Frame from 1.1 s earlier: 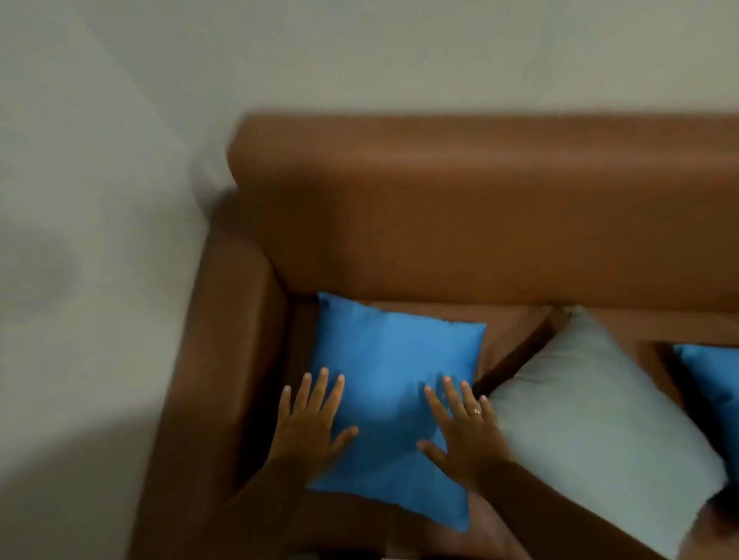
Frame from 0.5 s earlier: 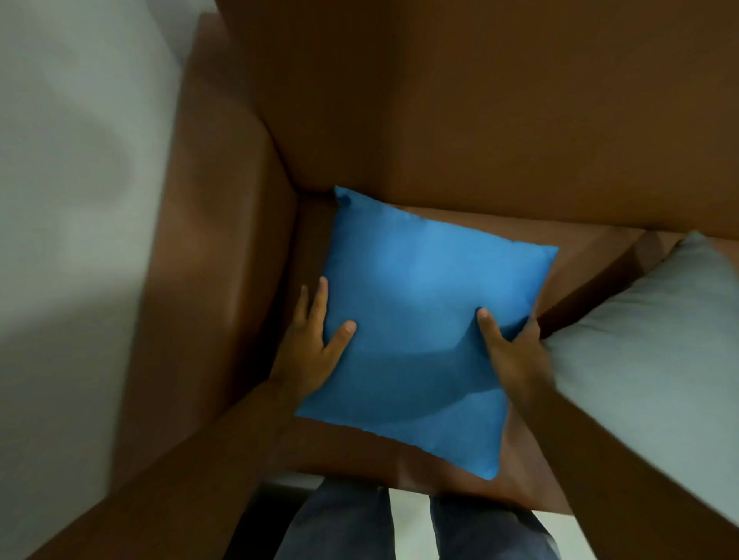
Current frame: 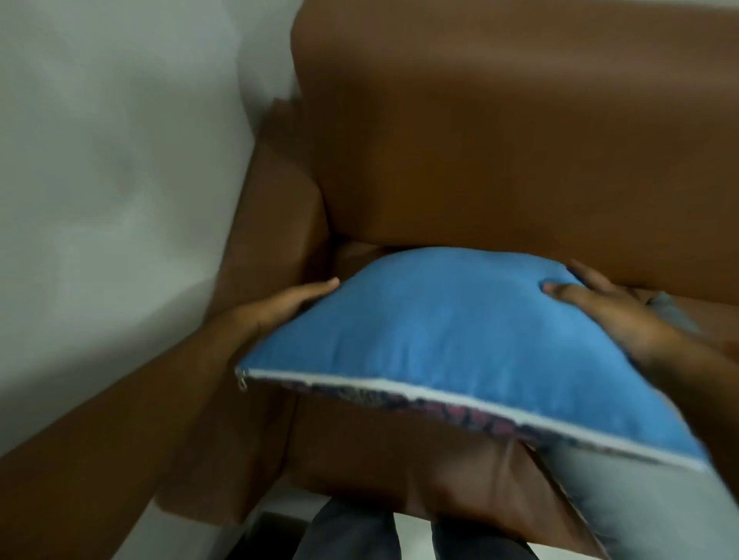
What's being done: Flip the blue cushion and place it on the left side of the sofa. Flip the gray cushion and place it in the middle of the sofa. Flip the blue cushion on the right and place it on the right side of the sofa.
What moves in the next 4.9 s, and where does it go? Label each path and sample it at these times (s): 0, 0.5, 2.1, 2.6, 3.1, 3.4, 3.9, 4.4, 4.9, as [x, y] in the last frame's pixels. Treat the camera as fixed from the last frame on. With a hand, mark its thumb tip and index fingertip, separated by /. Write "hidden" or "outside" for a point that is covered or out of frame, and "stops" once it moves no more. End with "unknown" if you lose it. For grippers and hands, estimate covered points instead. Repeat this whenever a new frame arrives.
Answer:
blue cushion with navy floral fan pattern: [435, 291] [433, 208] [415, 217] stops
gray cushion with cream floral pattern: [652, 502] [652, 502] [671, 455] [716, 373] outside outside [717, 274] stops

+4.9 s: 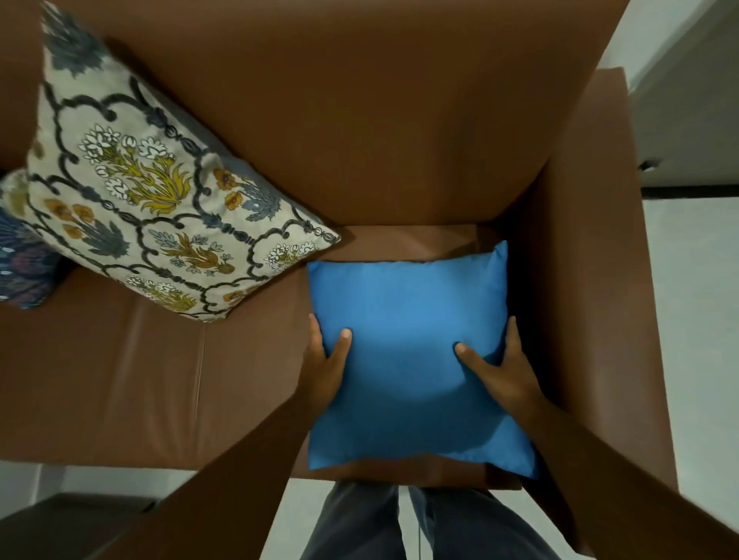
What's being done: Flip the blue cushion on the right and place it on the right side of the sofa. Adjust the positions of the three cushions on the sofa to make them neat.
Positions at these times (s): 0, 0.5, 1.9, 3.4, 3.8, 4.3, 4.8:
gray cushion with cream floral pattern: [148, 196] [148, 196] [148, 196] [221, 188] [214, 177] [231, 177] [278, 219]
blue cushion with navy floral fan pattern: [410, 358] [483, 293] [459, 167] [331, 217] [331, 217] [331, 217] hidden
left hand: [347, 330]/[316, 311] [299, 254]/[325, 258] [409, 128]/[380, 105] [14, 154]/[52, 158] outside/[22, 137] [53, 175]/[31, 132] outside
right hand: [455, 344]/[506, 310] [607, 244]/[584, 245] [573, 261]/[507, 249] [261, 248]/[251, 249] [247, 234]/[243, 239] [229, 228]/[274, 246] [11, 278]/[69, 284]

